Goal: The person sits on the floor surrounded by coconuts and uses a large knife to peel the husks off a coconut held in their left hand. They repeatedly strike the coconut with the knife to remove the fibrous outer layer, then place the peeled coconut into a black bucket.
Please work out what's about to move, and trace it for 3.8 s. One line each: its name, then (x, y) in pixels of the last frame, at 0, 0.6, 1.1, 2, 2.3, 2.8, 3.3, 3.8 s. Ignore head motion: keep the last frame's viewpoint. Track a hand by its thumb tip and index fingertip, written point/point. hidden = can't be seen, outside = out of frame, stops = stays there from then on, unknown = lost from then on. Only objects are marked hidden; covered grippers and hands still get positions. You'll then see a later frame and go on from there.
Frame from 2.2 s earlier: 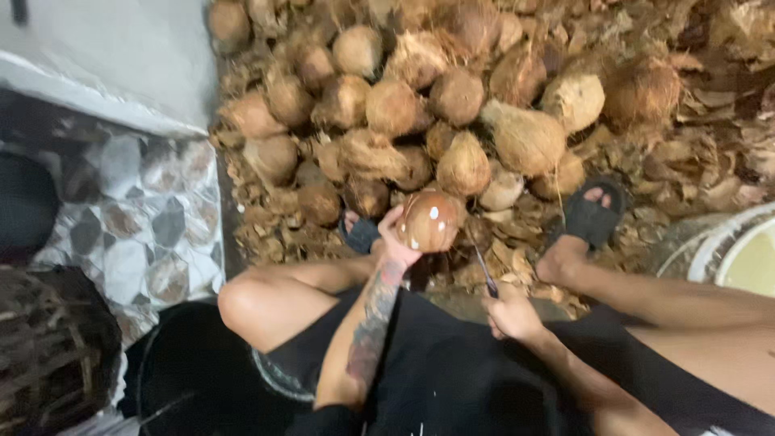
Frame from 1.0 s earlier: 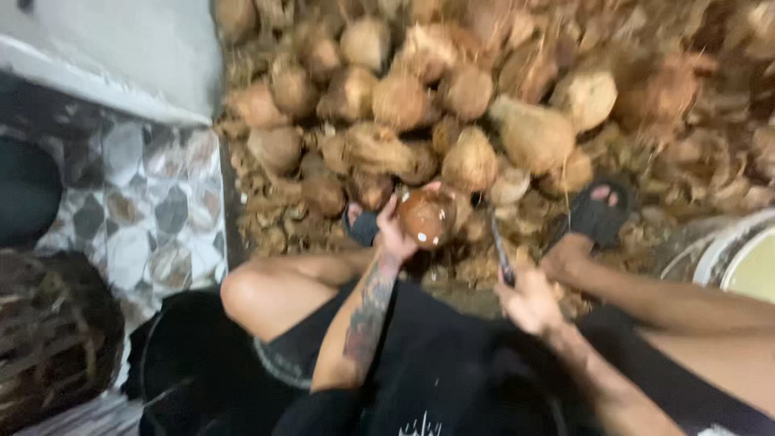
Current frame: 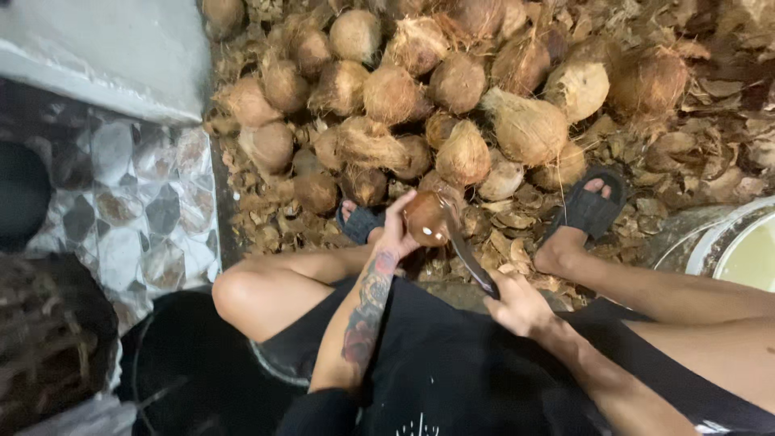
large curved knife: (465, 251) (484, 244) (491, 267) (498, 293) (498, 231) (474, 246) (479, 224) (483, 73)
smooth brown coconut with white nicks: (429, 218) (414, 211) (425, 222) (427, 213) (427, 209) (415, 209) (421, 215) (415, 209)
left hand: (417, 189)/(430, 199) (386, 185)/(420, 177) (407, 197)/(427, 205) (419, 191)/(432, 200) (396, 188)/(418, 187) (397, 190)/(414, 192) (403, 192)/(421, 197) (396, 188)/(413, 193)
right hand: (486, 310)/(488, 300) (491, 292)/(496, 289) (483, 301)/(493, 315) (477, 307)/(490, 307) (500, 283)/(508, 278) (472, 296)/(482, 312) (482, 273)/(506, 254) (474, 130)/(496, 115)

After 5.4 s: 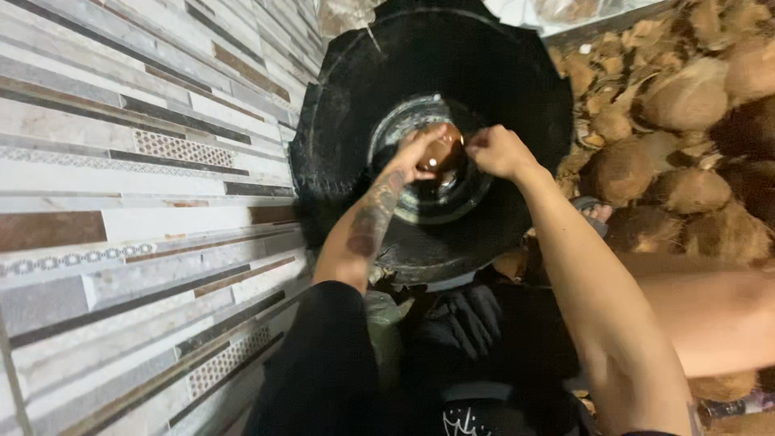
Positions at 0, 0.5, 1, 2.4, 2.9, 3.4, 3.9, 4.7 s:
smooth brown coconut with white nicks: (441, 149) (415, 201) (414, 204) hidden hidden hidden hidden hidden
oval fibrous brown coconut: (624, 170) (624, 170) (624, 170) (641, 173) outside (662, 329) (664, 330) (645, 328)
left hand: (453, 126)/(430, 130) (432, 181)/(418, 184) (421, 162)/(410, 167) (700, 186)/(647, 171) outside (736, 341)/(704, 339) (720, 337)/(702, 344) (704, 339)/(681, 340)
right hand: (465, 156)/(469, 151) (480, 179)/(487, 180) (487, 153)/(483, 147) outside outside outside outside outside

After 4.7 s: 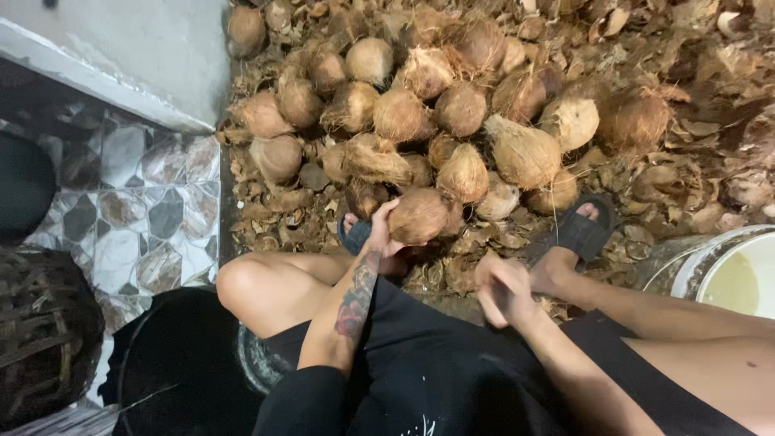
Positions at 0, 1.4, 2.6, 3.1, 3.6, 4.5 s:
large curved knife: (503, 291) (512, 199) (509, 222) (479, 255) (459, 259) (501, 316)
oval fibrous brown coconut: (419, 216) (449, 253) (422, 221) (416, 218) (425, 219) (423, 213)
left hand: (399, 202)/(413, 206) (463, 273)/(476, 229) (391, 207)/(410, 209) (382, 206)/(400, 202) (404, 207)/(409, 210) (403, 204)/(409, 205)
right hand: (474, 290)/(475, 297) (471, 252)/(475, 239) (485, 267)/(489, 258) (474, 303)/(475, 308) (462, 304)/(468, 310) (468, 307)/(473, 302)

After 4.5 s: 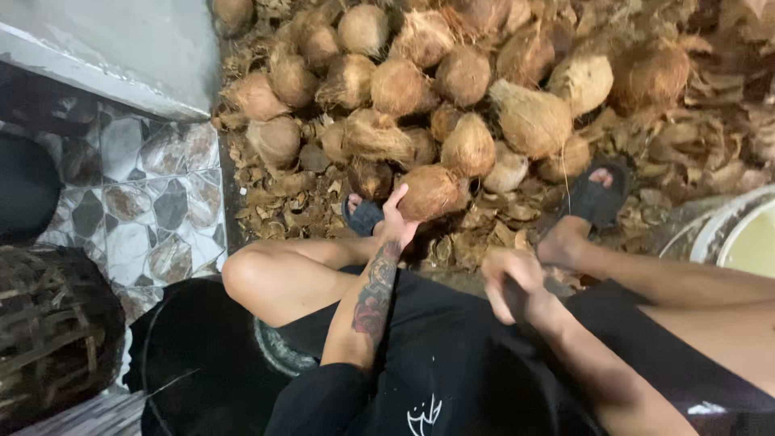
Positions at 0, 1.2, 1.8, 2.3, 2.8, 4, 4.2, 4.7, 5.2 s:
large curved knife: (515, 294) (484, 227) (464, 239) (470, 240) (514, 296) (544, 211) (511, 283) (627, 354) (609, 266)
left hand: (407, 185)/(414, 186) (389, 182)/(412, 184) (402, 183)/(411, 197) (391, 184)/(416, 180) (400, 182)/(422, 184) (390, 185)/(413, 181) (396, 180)/(421, 182) (404, 182)/(426, 185) (402, 186)/(421, 187)
right hand: (480, 287)/(485, 282) (472, 283)/(484, 303) (471, 291)/(481, 286) (474, 287)/(479, 287) (463, 279)/(473, 289) (485, 306)/(495, 303) (482, 281)/(490, 288) (494, 292)/(498, 295) (503, 295)/(505, 295)

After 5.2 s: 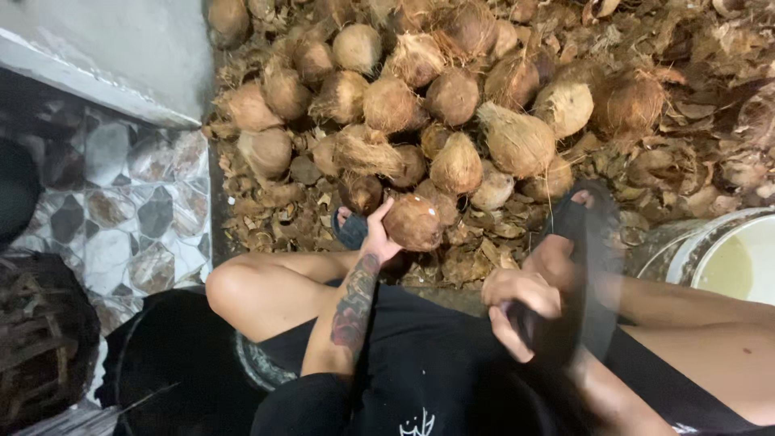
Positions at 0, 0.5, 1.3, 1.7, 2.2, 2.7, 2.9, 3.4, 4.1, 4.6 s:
large curved knife: (587, 291) (521, 252) (480, 279) (559, 348) (604, 344) (549, 262) (452, 251) (481, 275) (486, 262) (481, 269)
left hand: (392, 204)/(410, 205) (400, 204)/(417, 208) (398, 206)/(415, 210) (397, 214)/(410, 214) (396, 204)/(410, 206) (393, 202)/(400, 207) (396, 206)/(405, 204) (395, 209)/(405, 206) (421, 229)/(414, 204) (397, 205)/(402, 204)
right hand: (486, 316)/(489, 316) (484, 317)/(488, 318) (479, 314)/(491, 327) (479, 311)/(480, 313) (477, 314)/(483, 311) (490, 303)/(491, 309) (467, 304)/(474, 301) (473, 309)/(477, 325) (481, 296)/(489, 307) (474, 307)/(484, 324)

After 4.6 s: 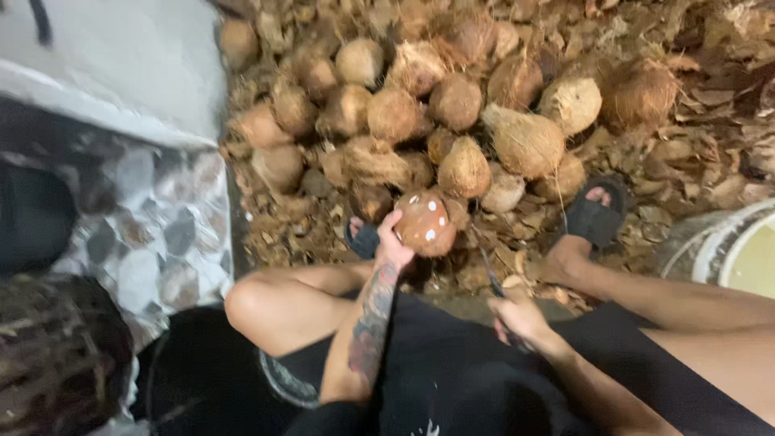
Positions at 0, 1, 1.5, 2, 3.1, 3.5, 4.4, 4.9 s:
large curved knife: (490, 272) (463, 258) (453, 300) (489, 244) (490, 234) (482, 273) (467, 260) (477, 262)
left hand: (404, 211)/(410, 210) (418, 204)/(422, 218) (406, 203)/(420, 203) (409, 197)/(422, 209) (387, 196)/(406, 201) (395, 201)/(404, 225) (403, 208)/(417, 194) (413, 211)/(416, 198)
right hand: (486, 311)/(496, 328) (488, 309)/(495, 307) (481, 347)/(489, 338) (494, 310)/(501, 303) (494, 296)/(495, 300) (479, 307)/(483, 301) (475, 341)/(477, 334) (478, 309)/(490, 328)

